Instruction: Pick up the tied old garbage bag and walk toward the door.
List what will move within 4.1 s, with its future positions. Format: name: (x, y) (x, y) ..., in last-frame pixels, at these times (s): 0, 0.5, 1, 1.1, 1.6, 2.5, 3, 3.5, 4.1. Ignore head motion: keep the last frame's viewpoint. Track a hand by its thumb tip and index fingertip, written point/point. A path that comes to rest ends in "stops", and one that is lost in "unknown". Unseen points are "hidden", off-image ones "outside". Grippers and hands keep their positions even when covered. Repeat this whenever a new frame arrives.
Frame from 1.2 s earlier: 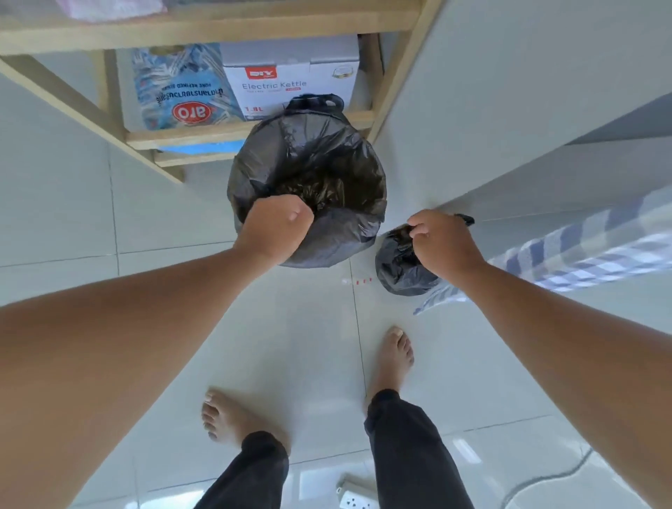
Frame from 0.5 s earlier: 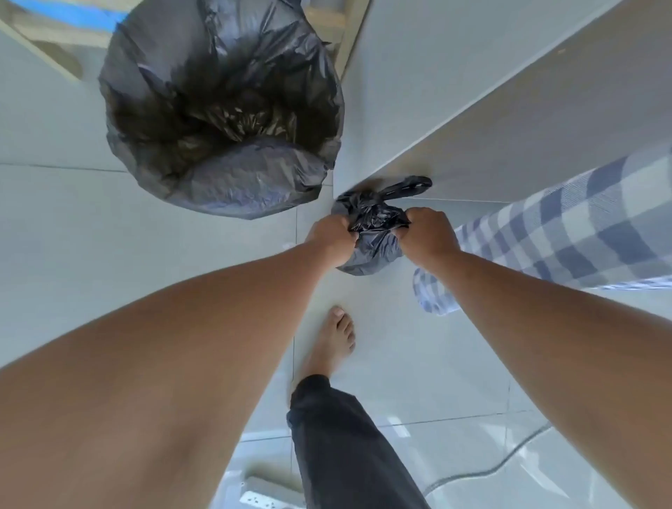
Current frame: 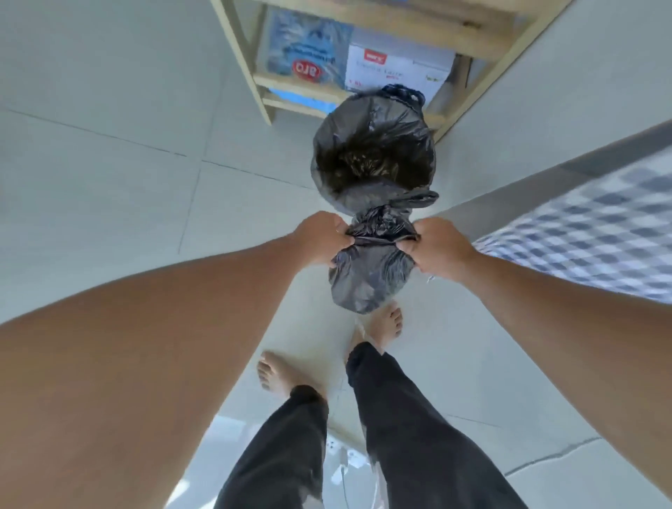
tied black garbage bag: (372, 262) outside hidden hidden hidden hidden hidden outside outside
left hand: (352, 240)/(344, 243) outside unknown
right hand: (398, 242)/(410, 249) outside unknown

